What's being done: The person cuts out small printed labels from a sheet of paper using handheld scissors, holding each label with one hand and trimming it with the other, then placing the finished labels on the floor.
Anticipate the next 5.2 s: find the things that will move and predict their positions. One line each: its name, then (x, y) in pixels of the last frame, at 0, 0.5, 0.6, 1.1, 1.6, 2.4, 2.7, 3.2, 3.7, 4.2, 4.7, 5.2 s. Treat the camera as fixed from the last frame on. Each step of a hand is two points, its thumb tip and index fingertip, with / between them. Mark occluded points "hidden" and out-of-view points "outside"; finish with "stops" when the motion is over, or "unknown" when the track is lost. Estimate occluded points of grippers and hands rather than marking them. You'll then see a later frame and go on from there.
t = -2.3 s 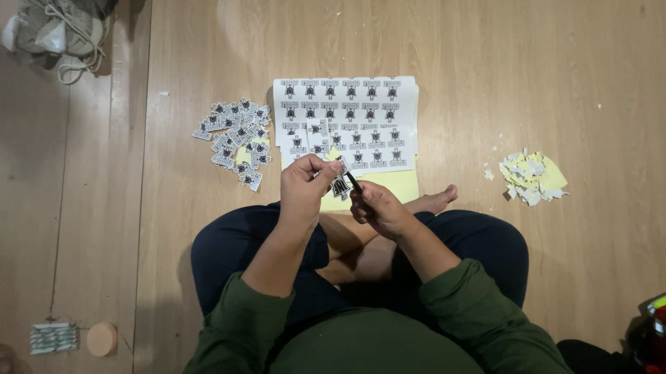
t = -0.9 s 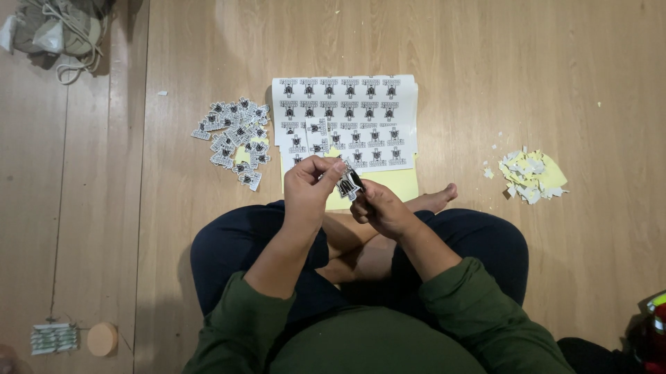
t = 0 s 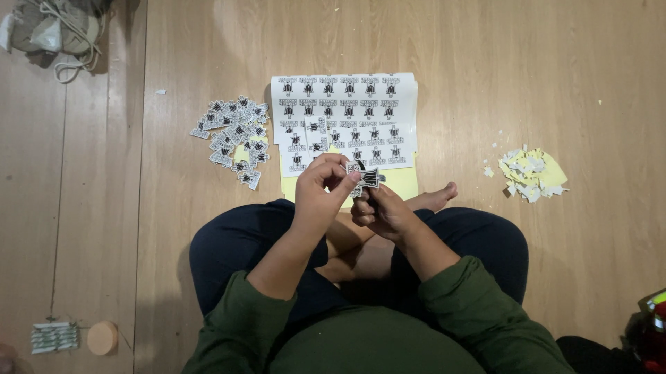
black thread snips: (366, 188) (366, 189) (366, 189) (365, 189) (358, 189) (357, 178) (357, 176) (359, 176) stops
small printed label: (362, 178) (361, 179) (361, 178) (362, 179) (345, 170) (340, 172) (345, 175) (350, 178) (355, 180) stops
left hand: (358, 174)/(347, 188) (357, 172)/(346, 190) (356, 171)/(345, 190) (358, 171)/(348, 189) (341, 164)/(333, 168) (341, 166)/(333, 164) (345, 166)/(338, 171) (346, 166)/(340, 172) (349, 169)/(345, 177) stops
right hand: (376, 184)/(370, 196) (377, 185)/(370, 196) (376, 185)/(369, 197) (372, 186)/(370, 197) (367, 186)/(363, 198) (366, 178)/(354, 185) (367, 179)/(352, 183) (369, 181)/(353, 183) (371, 179)/(361, 190) (371, 179)/(360, 187) stops

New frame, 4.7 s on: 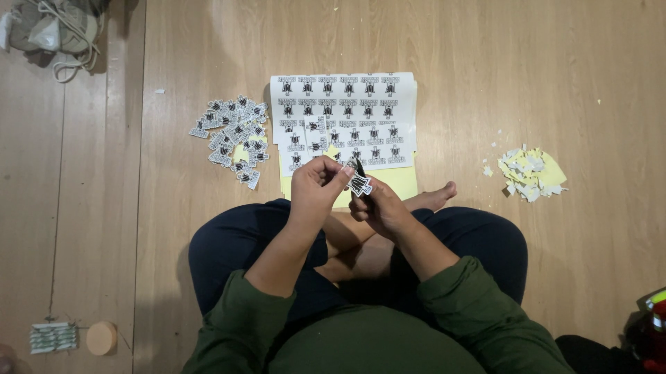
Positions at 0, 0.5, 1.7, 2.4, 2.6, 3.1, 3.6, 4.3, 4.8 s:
small printed label: (356, 181) (356, 181) (347, 180) (343, 177) (339, 175) (335, 168) (331, 159) stops
left hand: (350, 170)/(346, 178) (349, 172)/(345, 179) (349, 168)/(345, 170) (342, 163)/(342, 170) (339, 161)/(339, 170) (349, 168)/(339, 157) (339, 161)/(336, 171) (335, 157)/(338, 175) (334, 161)/(335, 178)
right hand: (371, 179)/(358, 188) (371, 180)/(356, 186) (373, 180)/(368, 197) (374, 179)/(368, 196) (371, 180)/(365, 197) stops

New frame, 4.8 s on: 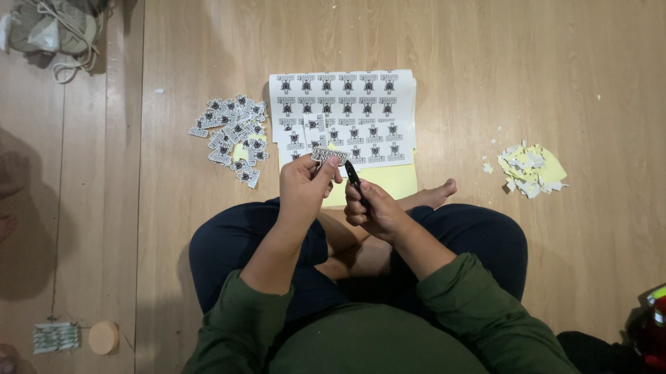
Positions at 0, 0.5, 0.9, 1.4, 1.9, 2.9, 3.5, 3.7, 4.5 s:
small printed label: (328, 159) (329, 160) (330, 161) (330, 160) (339, 167) (349, 175) stops
left hand: (333, 160)/(334, 178) (332, 161)/(334, 180) (336, 158)/(334, 174) (334, 160)/(338, 170) (345, 165)/(346, 169) (345, 167)/(345, 182) stops

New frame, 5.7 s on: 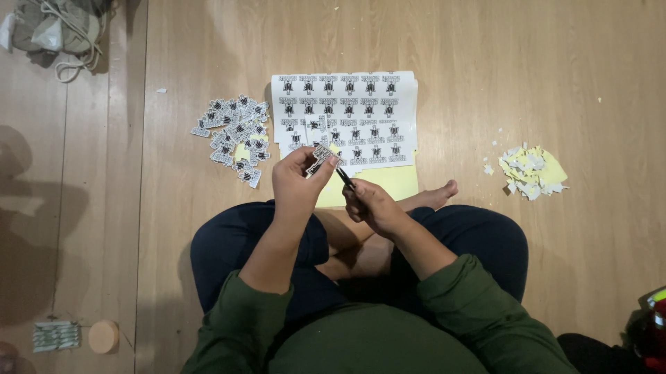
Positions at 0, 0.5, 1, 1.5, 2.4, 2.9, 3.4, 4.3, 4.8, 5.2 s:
black thread snips: (348, 180) (352, 177) (350, 177) (350, 177) (349, 178) (349, 178) (350, 177) (365, 167) (352, 171) (353, 173)
left hand: (335, 157)/(326, 158) (336, 163)/(330, 166) (334, 166)/(328, 168) (336, 167)/(330, 169) (336, 168)/(330, 171) (337, 168)/(330, 171) (338, 167)/(331, 172) (343, 164)/(336, 169) (336, 163)/(330, 166) (337, 163)/(330, 167)
right hand: (357, 184)/(347, 196) (361, 178)/(355, 192) (360, 180)/(353, 196) (360, 180)/(354, 195) (359, 183)/(353, 196) (358, 182)/(352, 196) (359, 180)/(353, 195) (374, 164)/(354, 173) (364, 174)/(356, 192) (361, 175)/(355, 192)

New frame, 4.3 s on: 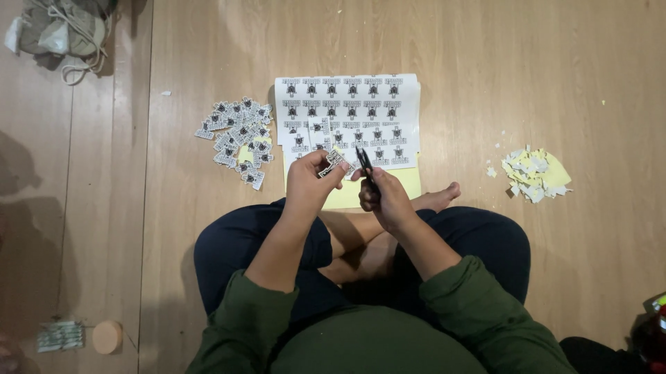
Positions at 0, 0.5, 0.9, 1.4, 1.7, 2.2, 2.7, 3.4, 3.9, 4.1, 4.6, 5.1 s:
black thread snips: (367, 169) (355, 174) (356, 175) (354, 174) (354, 174) (355, 174) (354, 174) (354, 176) (385, 163) (388, 163) (390, 161) (401, 157)
small printed label: (334, 164) (328, 161) (329, 161) (327, 161) (327, 161) (327, 162) (327, 161) (329, 163) (332, 155) (335, 153) (366, 163) (376, 157)
left hand: (346, 166)/(339, 171) (339, 165)/(333, 168) (340, 165)/(333, 170) (340, 165)/(332, 172) (341, 165)/(333, 172) (341, 165)/(333, 171) (341, 165)/(333, 171) (341, 166)/(333, 172) (341, 159)/(331, 166) (339, 156)/(336, 159) (357, 164)/(354, 170) (363, 162)/(358, 160)
right hand: (377, 166)/(356, 175) (366, 177)/(359, 194) (363, 177)/(358, 194) (364, 174)/(359, 194) (365, 176)/(358, 193) (365, 176)/(358, 193) (365, 176)/(356, 193) (364, 177)/(356, 192) (399, 157)/(377, 169) (404, 156)/(378, 157) (374, 165)/(377, 170) (384, 163)/(387, 166)

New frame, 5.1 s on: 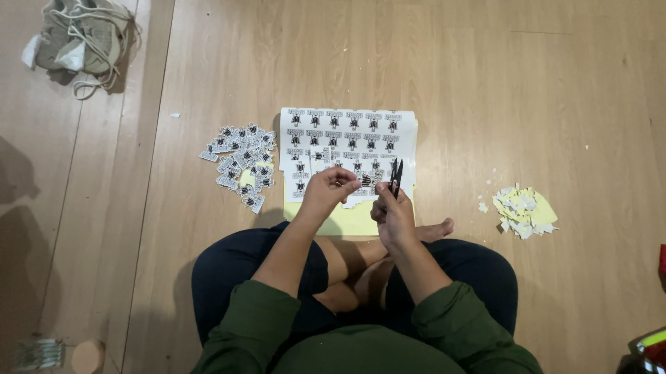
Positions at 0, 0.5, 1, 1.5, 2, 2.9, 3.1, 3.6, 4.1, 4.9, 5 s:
black thread snips: (395, 181) (396, 182) (405, 180) (406, 181) (450, 194) (477, 214) (467, 214) (412, 179) (386, 177) (347, 204) (349, 202)
small printed label: (371, 180) (372, 182) (365, 177) (348, 185) (300, 164) (250, 186) stops
rough-cut rectangular printed label piece: (319, 159) (319, 159) (319, 159) (319, 159) (319, 159) (319, 159) (319, 159) (305, 178) (317, 195) (306, 203) (306, 202)
left hand: (359, 184)/(355, 182) (366, 190)/(361, 185) (353, 182)/(349, 184) (340, 189)/(337, 187) (291, 155)/(288, 160) (308, 164)/(288, 155) (310, 155)/(305, 148) (334, 172)/(308, 146) (326, 181)/(327, 164) (316, 187)/(312, 175) (317, 187)/(313, 175)
right hand: (379, 185)/(382, 189) (379, 185)/(383, 191) (394, 181)/(389, 186) (399, 183)/(392, 188) (444, 198)/(434, 200) (471, 215)/(459, 217) (463, 215)/(450, 217) (403, 181)/(393, 186) (377, 181)/(373, 186) (352, 215)/(352, 206) (353, 212)/(353, 204)

